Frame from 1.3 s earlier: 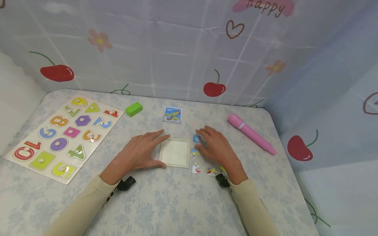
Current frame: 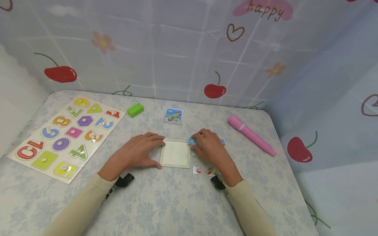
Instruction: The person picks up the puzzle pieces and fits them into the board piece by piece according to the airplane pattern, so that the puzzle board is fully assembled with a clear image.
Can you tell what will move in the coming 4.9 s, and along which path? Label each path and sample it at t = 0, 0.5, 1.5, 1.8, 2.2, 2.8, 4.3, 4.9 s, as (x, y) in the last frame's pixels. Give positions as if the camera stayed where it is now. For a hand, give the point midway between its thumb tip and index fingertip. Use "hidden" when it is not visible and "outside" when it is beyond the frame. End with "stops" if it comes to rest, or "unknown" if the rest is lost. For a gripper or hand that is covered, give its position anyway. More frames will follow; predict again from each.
blue jigsaw corner piece with cloud: (193, 142) (183, 144) (170, 144) stops
right hand: (193, 143) (184, 145) (171, 146) (170, 146) (169, 147) (172, 147) (202, 142) (210, 143)

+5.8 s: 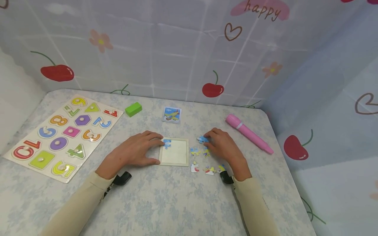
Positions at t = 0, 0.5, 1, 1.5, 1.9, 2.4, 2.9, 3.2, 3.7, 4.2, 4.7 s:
blue sky jigsaw edge piece: (203, 140) (198, 138) (188, 139) (179, 142) (175, 143) stops
right hand: (206, 141) (201, 140) (191, 141) (181, 143) (177, 145) (179, 144) (195, 139) (203, 139) (213, 140) (220, 142) (220, 142)

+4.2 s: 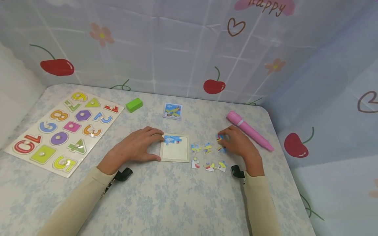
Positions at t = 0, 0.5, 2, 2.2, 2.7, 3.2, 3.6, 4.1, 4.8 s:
jigsaw corner piece with red airplane tail: (220, 138) (220, 137) (188, 140) (186, 140) stops
right hand: (220, 139) (221, 139) (189, 142) (186, 142) (183, 143) (186, 144) (195, 145) (198, 150) (198, 150)

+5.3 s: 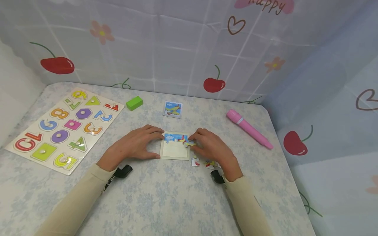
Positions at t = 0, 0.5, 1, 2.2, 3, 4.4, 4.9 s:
jigsaw edge piece with yellow wing tip: (188, 144) (178, 143) (172, 144) (168, 144) stops
right hand: (192, 145) (180, 144) (173, 145) (169, 147) (185, 143) (207, 148) (204, 147)

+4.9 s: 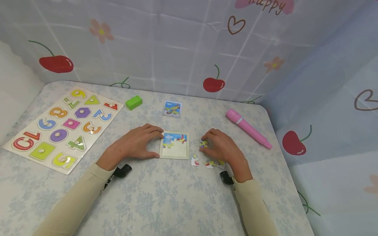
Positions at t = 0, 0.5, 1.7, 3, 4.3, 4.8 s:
jigsaw piece with yellow fuselage: (204, 144) (189, 143) (175, 144) stops
right hand: (203, 146) (189, 146) (174, 147) (196, 144) (220, 149) (216, 147)

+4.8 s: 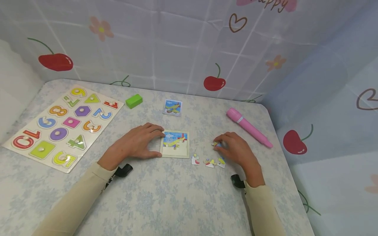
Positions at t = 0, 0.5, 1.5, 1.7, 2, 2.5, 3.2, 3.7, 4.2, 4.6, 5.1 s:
blue and yellow jigsaw edge piece: (217, 144) (202, 140) (183, 143) (183, 143) (183, 144) (184, 144) (184, 144) (184, 144) hidden hidden hidden
white jigsaw corner piece with red patch: (196, 160) (196, 160) (196, 160) (196, 160) (196, 160) (196, 160) (195, 160) (194, 157) (178, 152) (170, 151) (166, 150)
right hand: (217, 146) (202, 142) (182, 145) (182, 145) (182, 146) (192, 150) (195, 162) (194, 159) (180, 154) (171, 152) (167, 151)

